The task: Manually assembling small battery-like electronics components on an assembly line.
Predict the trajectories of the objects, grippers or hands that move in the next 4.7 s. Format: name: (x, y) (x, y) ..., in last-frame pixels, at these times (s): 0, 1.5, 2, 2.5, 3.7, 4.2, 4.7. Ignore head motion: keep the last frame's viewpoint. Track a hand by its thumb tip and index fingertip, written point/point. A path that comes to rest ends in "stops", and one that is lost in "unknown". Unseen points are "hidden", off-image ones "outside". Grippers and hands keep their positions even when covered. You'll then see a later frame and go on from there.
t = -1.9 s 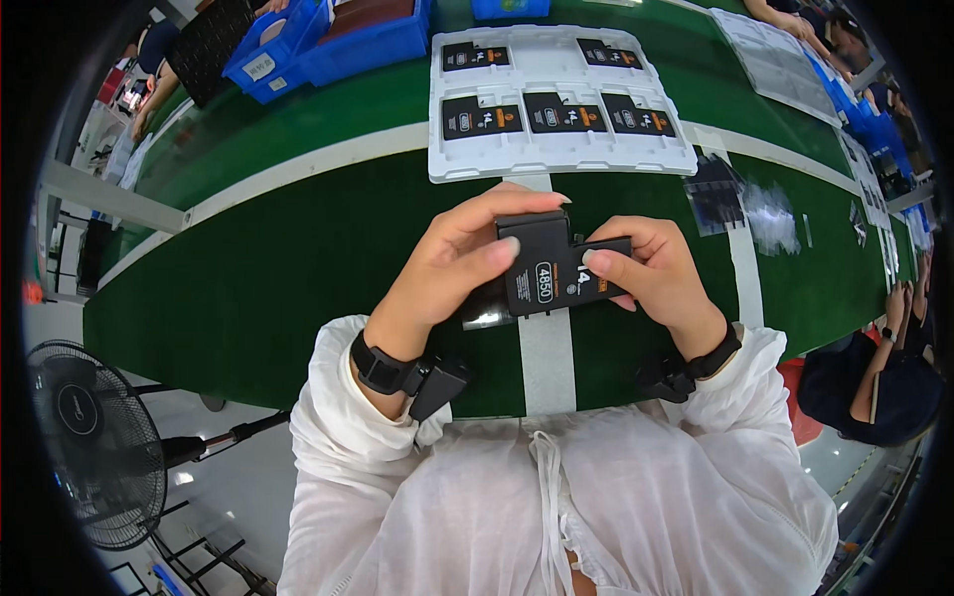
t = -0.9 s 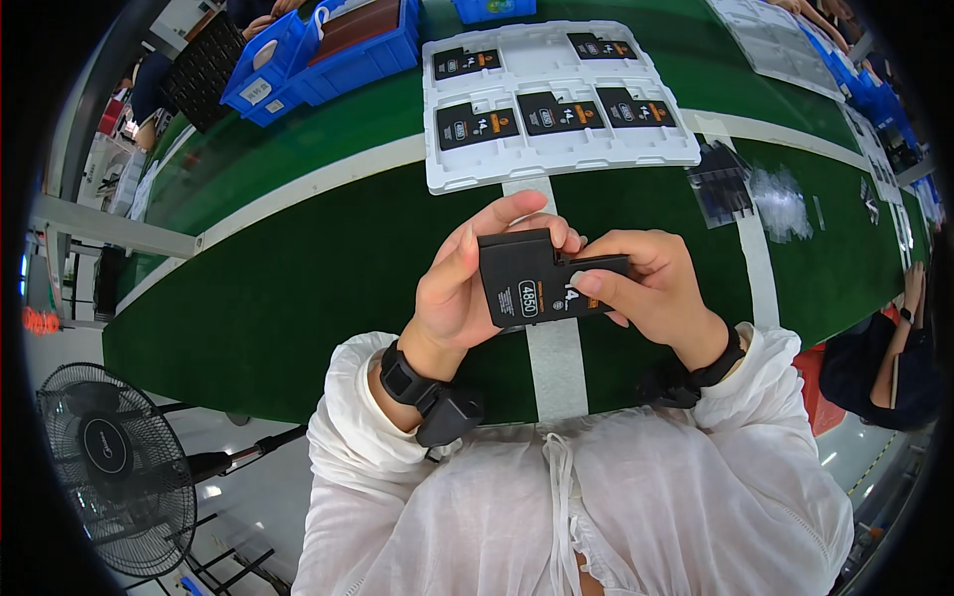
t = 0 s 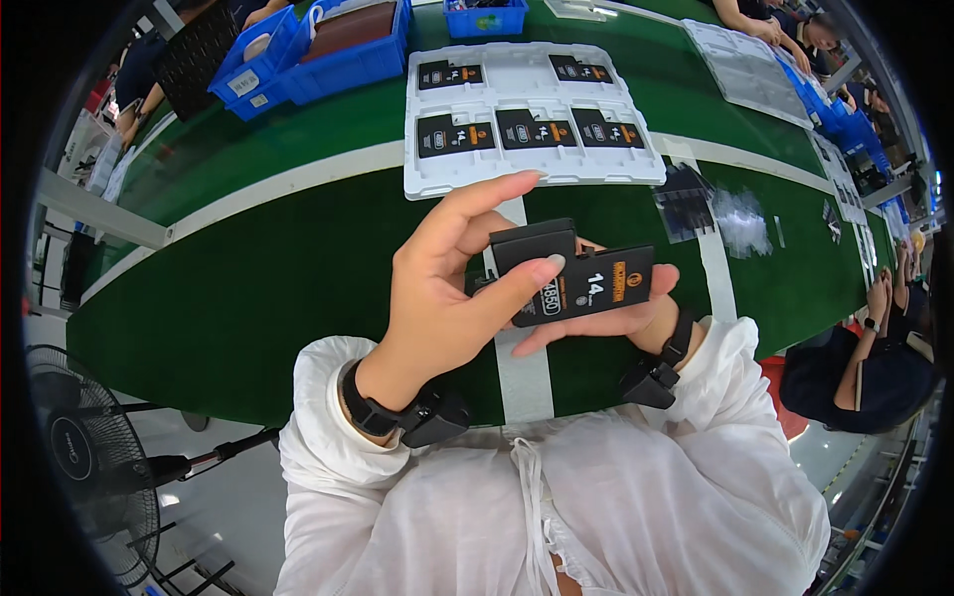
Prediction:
black L-shaped battery: (569, 279) (563, 318) (563, 319) (563, 319) (567, 216) (556, 226) (535, 231)
right hand: (682, 251)/(532, 240) (583, 370)/(555, 306) unknown

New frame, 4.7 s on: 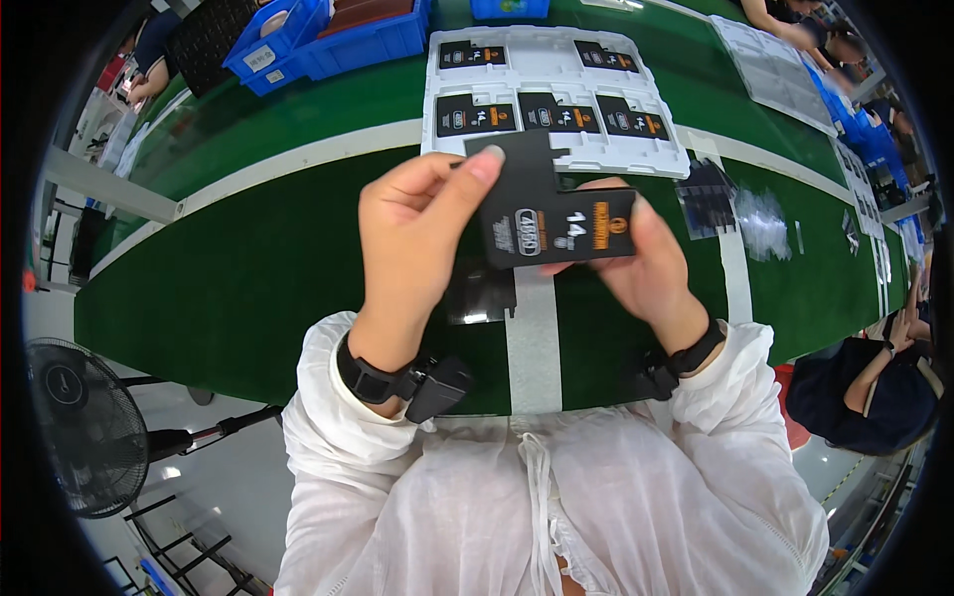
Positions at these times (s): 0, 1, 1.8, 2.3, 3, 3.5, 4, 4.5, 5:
black L-shaped battery: (552, 218) (569, 277) (567, 294) (563, 302) (558, 307) (553, 314) (548, 313) (557, 277) (534, 268)
left hand: (491, 160)/(499, 176) (560, 231)/(574, 235) (555, 246)/(583, 253) (567, 291)/(581, 264) (565, 306)/(574, 282) (555, 315)/(564, 300) (550, 317)/(566, 296) (566, 260)/(571, 254) (521, 271)/(560, 222)
right hand: (643, 195)/(565, 194) (607, 243)/(608, 246) (612, 264)/(612, 254) (599, 266)/(598, 271) (594, 273)/(598, 281) (587, 289)/(596, 290) (579, 297)/(581, 286) (618, 205)/(613, 207) (584, 262)/(585, 275)

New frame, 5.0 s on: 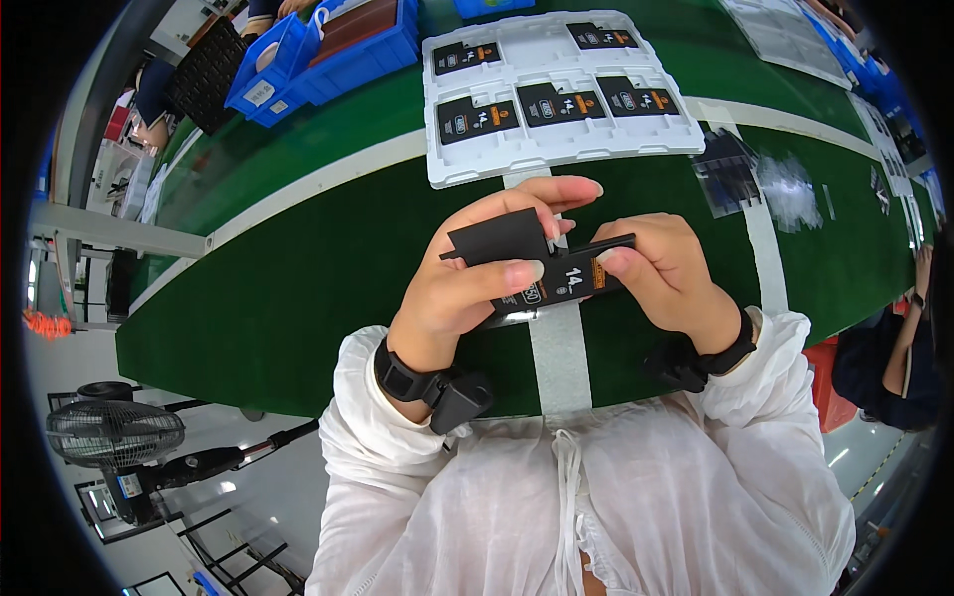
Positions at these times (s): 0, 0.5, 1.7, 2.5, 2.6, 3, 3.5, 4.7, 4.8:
black L-shaped battery: (541, 271) (548, 265) (555, 256) (560, 267) (567, 268) (575, 270) (568, 256) (574, 219) (575, 219)
left hand: (522, 278)/(561, 222) (549, 244)/(547, 225) (540, 242)/(553, 188) (560, 364)/(580, 186) (564, 366)/(597, 201) (573, 364)/(603, 206) (576, 355)/(592, 193) (555, 226)/(533, 164) (557, 227)/(526, 162)
right hand: (593, 259)/(599, 271) (598, 254)/(603, 270) (581, 219)/(570, 223) (606, 210)/(617, 208) (602, 224)/(616, 222) (609, 221)/(629, 228) (613, 229)/(623, 233) (592, 211)/(576, 222) (593, 207)/(575, 219)

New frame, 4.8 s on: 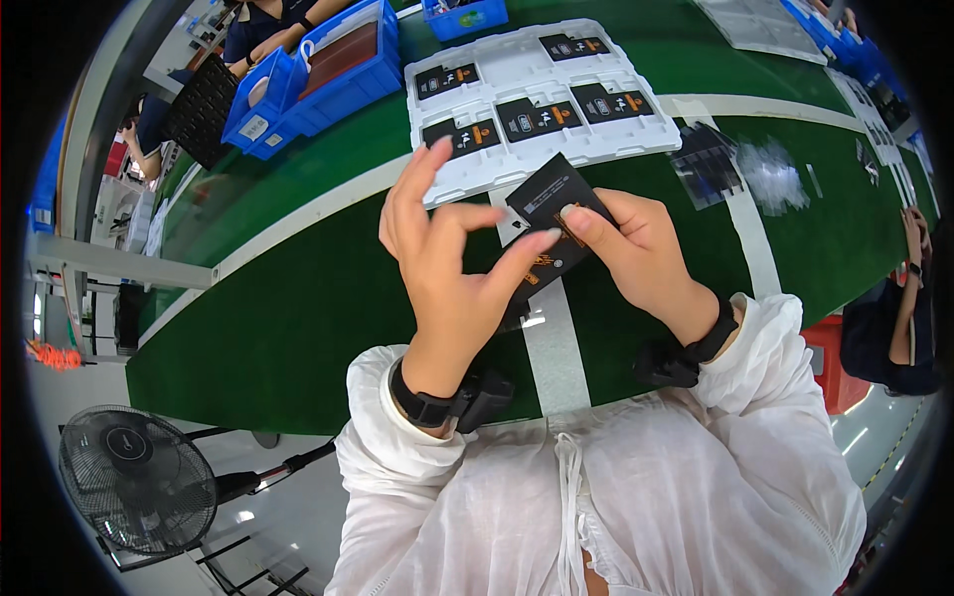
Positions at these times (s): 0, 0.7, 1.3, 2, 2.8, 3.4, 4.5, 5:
black L-shaped battery: (553, 226) (569, 281) (536, 240) (546, 252) (541, 301) (535, 182) (509, 61) (509, 61)
clear backing sheet with black stickers: (516, 313) (516, 313) (516, 313) (516, 313) (516, 313) (516, 313) (482, 230) (504, 267)
left hand: (537, 235)/(502, 177) (532, 369)/(504, 171) (502, 240)/(496, 197) (520, 276)/(544, 213) (477, 378)/(525, 265) (495, 225)/(502, 172) (503, 213)/(487, 210) (533, 243)/(528, 226)
right hand: (568, 213)/(554, 226) (569, 237)/(535, 250) (579, 238)/(570, 221) (581, 247)/(581, 232) (576, 280)/(574, 270) (565, 168)/(563, 169) (520, 80)/(528, 82) (528, 230)/(531, 210)

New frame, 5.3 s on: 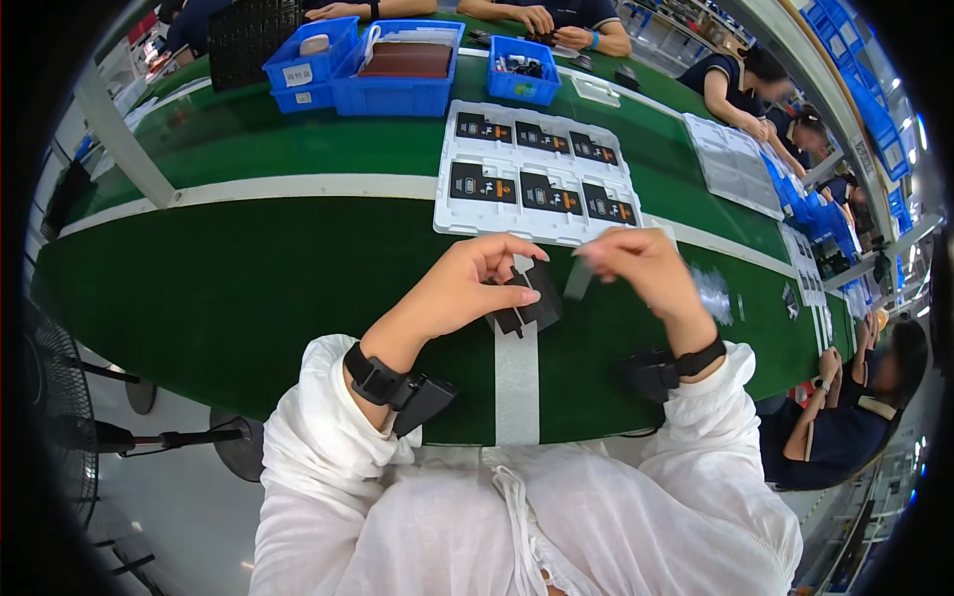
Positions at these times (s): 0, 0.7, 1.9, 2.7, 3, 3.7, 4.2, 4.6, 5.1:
black L-shaped battery: (593, 149) (593, 149) (591, 139) (555, 288) (557, 294) (560, 302) stops
clear backing sheet with black stickers: (525, 299) (497, 313) (499, 327) stops
left hand: (533, 297)/(538, 265) (497, 314)/(486, 259) (507, 321)/(495, 267) (534, 286)/(545, 235) (525, 267)/(545, 246) (508, 258)/(548, 237) (499, 255)/(546, 232) (528, 261)/(552, 208) (533, 298)/(557, 263)
right hand: (592, 251)/(581, 253) (660, 207)/(670, 212) (604, 153)/(612, 152) (592, 274)/(573, 293) (588, 282)/(566, 299) (581, 300)/(566, 316) stops

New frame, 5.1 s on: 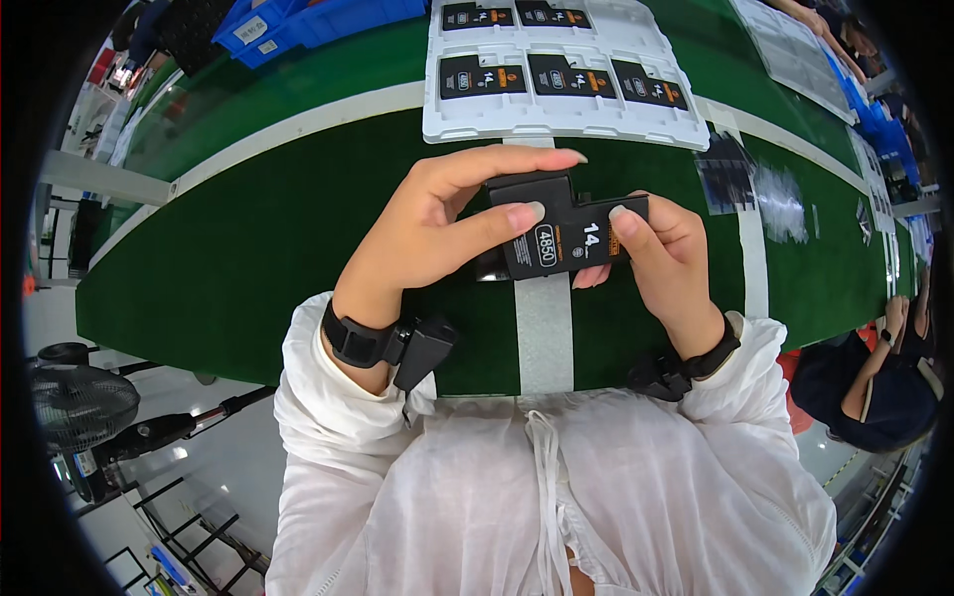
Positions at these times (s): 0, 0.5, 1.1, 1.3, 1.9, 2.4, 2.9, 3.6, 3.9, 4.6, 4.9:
black L-shaped battery: (562, 231) (579, 234) (596, 263) (590, 268) (591, 273) (590, 272) (591, 272) (587, 267) (589, 266) (595, 189) (577, 222)
left hand: (534, 224)/(567, 170) (542, 217)/(535, 104) (518, 276)/(541, 216) (515, 280)/(538, 220) unknown
right hand: (612, 213)/(596, 235) (690, 228)/(568, 209) (607, 330)/(589, 248) (603, 331)/(582, 251) (607, 332)/(582, 257) (606, 333)/(581, 256) (608, 334)/(581, 258) (604, 328)/(578, 250) (601, 321)/(579, 248) (685, 142)/(560, 137) (678, 181)/(543, 191)

